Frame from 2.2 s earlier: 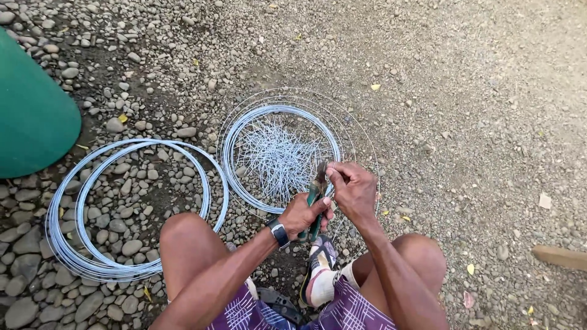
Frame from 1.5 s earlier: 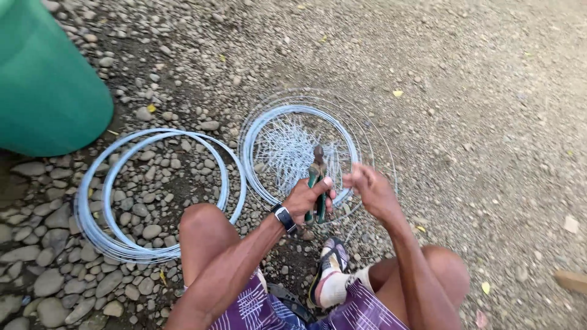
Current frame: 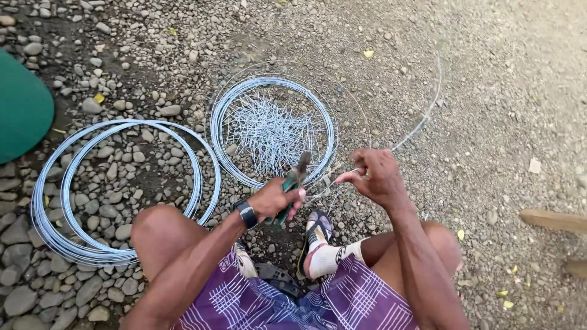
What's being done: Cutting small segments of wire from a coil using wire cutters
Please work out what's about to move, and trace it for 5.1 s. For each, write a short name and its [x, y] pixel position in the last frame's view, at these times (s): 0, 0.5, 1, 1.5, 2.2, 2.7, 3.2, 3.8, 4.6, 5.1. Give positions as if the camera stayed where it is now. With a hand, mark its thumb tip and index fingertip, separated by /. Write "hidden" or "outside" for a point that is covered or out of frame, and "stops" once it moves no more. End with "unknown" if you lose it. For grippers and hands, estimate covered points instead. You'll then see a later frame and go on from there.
green-handled wire cutters: [293, 182] [269, 156] [305, 173] [304, 173] [299, 176] [295, 185] [297, 173] [286, 163] [229, 148] [235, 154]
long thin wire strand: [367, 165] [337, 155] [327, 155] [324, 158] [316, 165] [317, 189] [313, 169] [292, 138] [290, 186] [308, 171]
left hand: [302, 189]/[296, 205] [279, 173]/[274, 175] [305, 189]/[299, 187] [307, 187]/[299, 186] [300, 188]/[294, 190] [290, 196]/[287, 192] [290, 185]/[287, 185] [302, 166]/[301, 167] [244, 146]/[251, 149] [247, 149]/[251, 155]
right hand: [337, 177]/[354, 158] [333, 160]/[332, 156] [324, 157]/[325, 156] [322, 162]/[321, 161] [320, 170]/[313, 167] [321, 190]/[317, 188] [316, 174]/[310, 172] [298, 140]/[290, 134] [288, 185]/[290, 196] [304, 170]/[320, 174]

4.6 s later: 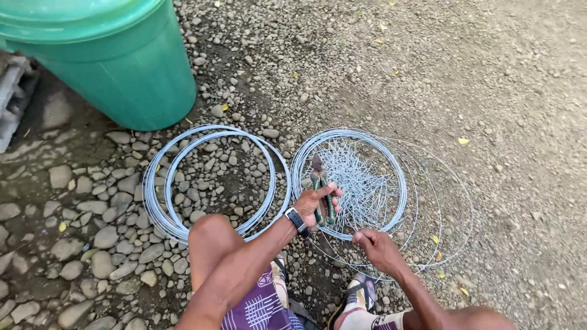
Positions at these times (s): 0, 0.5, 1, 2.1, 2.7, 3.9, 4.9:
green-handled wire cutters: [320, 183] [321, 189] [343, 217] [361, 215] [351, 217] [353, 207] [315, 184]
long thin wire strand: [358, 237] [380, 230] [421, 221] [386, 205] [380, 219] [387, 220] [369, 225]
left hand: [333, 185]/[337, 190] [333, 189]/[333, 195] [354, 226]/[347, 233] [359, 229]/[353, 225] [353, 232]/[346, 229] [350, 221]/[348, 222] [326, 182]/[329, 186]
right hand: [356, 235]/[354, 246] [377, 227]/[391, 237] [388, 228]/[409, 210] [384, 207]/[384, 204] [381, 223]/[377, 225] [387, 218]/[383, 217] [369, 224]/[374, 238]

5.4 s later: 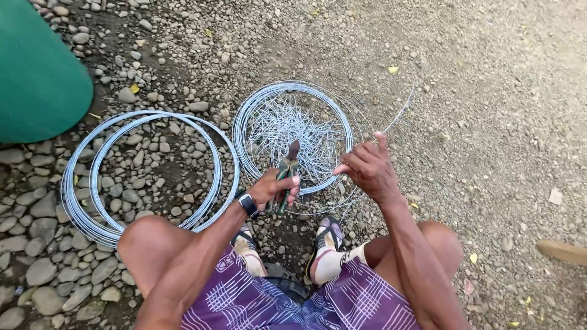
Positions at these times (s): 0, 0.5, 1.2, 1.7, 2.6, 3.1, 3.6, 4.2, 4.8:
green-handled wire cutters: [287, 171] [296, 172] [306, 166] [319, 165] [302, 176] [306, 172] [295, 169] [246, 159] [289, 178]
long thin wire strand: [360, 151] [358, 159] [339, 150] [339, 156] [336, 197] [334, 172] [297, 154] [312, 183] [353, 164]
left hand: [299, 178]/[296, 186] [304, 185]/[297, 197] [305, 183]/[303, 180] [319, 178]/[313, 177] [295, 189]/[291, 184] [311, 184]/[307, 187] [307, 167]/[309, 170] [258, 151]/[262, 157] [299, 190]/[292, 202]
right hand: [335, 168]/[346, 157] [335, 170]/[352, 161] [340, 153]/[336, 146] [339, 159]/[337, 154] [338, 198]/[334, 200] [335, 173]/[331, 172] [300, 154]/[296, 151] [310, 185]/[318, 194] [326, 180]/[342, 155]

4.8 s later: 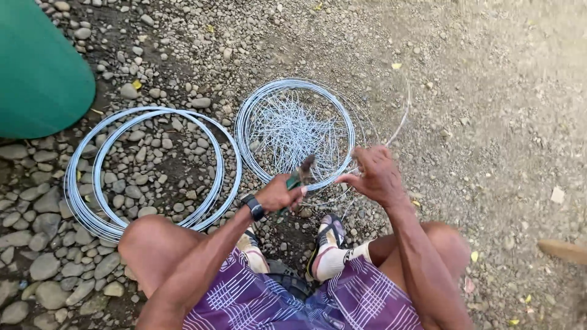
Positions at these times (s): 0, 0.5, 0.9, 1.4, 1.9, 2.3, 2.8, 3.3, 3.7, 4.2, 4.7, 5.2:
green-handled wire cutters: [298, 176] [306, 170] [320, 174] [322, 174] [312, 178] [304, 186] [337, 154] [247, 176] outside outside outside outside
long thin wire strand: [362, 164] [348, 157] [344, 157] [343, 159] [337, 175] [333, 164] [351, 178] [236, 208] [246, 233] [213, 237] [198, 232] [235, 222]
left hand: [307, 189]/[300, 200] [307, 186]/[301, 183] [318, 189]/[312, 189] [326, 187]/[317, 188] [318, 192]/[309, 187] [297, 199]/[291, 199] [335, 182]/[344, 168] [286, 204]/[287, 176] [20, 211]/[31, 160] outside outside outside
right hand: [335, 179]/[352, 155] [347, 160]/[346, 160] [343, 160]/[342, 161] [342, 164]/[340, 163] [338, 177]/[337, 179] [333, 165]/[330, 165] [294, 171]/[287, 169] [217, 309]/[205, 327] [249, 237]/[244, 221] [223, 224]/[235, 207] [208, 236]/[208, 234] [246, 192]/[242, 195]

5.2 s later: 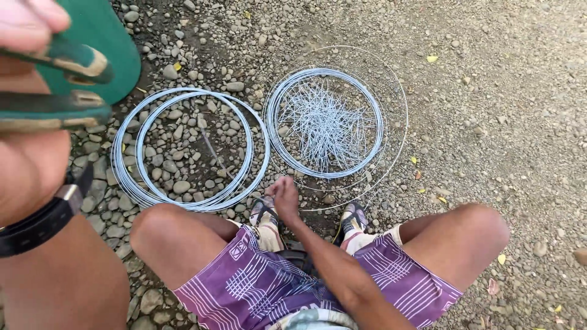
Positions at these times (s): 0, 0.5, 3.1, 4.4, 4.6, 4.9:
green-handled wire cutters: [46, 82] [137, 55] hidden [227, 91] [302, 132] [337, 144]
single coil of silvery-blue wire: [325, 124] [325, 124] [348, 99] [347, 122] stops
long thin wire strand: [275, 202] [137, 58] hidden [227, 51] [288, 104] [349, 145]
left hand: [67, 34]/[100, 9] [160, 42]/[167, 25] unknown
right hand: [280, 179]/[276, 182] [311, 142]/[305, 143] [337, 162]/[338, 173] [476, 132]/[480, 117] [375, 140]/[374, 115] [361, 154]/[354, 141]

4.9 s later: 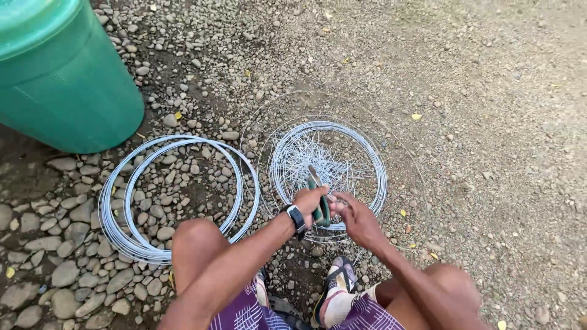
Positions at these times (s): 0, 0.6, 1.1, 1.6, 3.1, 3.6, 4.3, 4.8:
green-handled wire cutters: [318, 194] [304, 177] [303, 174] [300, 177] [309, 177] [338, 207] [340, 210] [339, 216]
long thin wire strand: [328, 196] [374, 182] [342, 211] [338, 225] [370, 188] [363, 193] [359, 200] [361, 206]
left hand: [326, 187]/[326, 193] [316, 171]/[317, 176] [315, 171]/[320, 172] [312, 175]/[317, 185] [309, 190]/[304, 186] [335, 222]/[329, 222] [340, 224]/[330, 225] [341, 228]/[331, 229]
right hand: [339, 206]/[333, 193] [372, 193]/[364, 181] [348, 221]/[339, 208] [342, 226]/[335, 227] [369, 194]/[366, 191] [364, 198]/[363, 194] [356, 202]/[356, 202] [360, 214]/[358, 212]

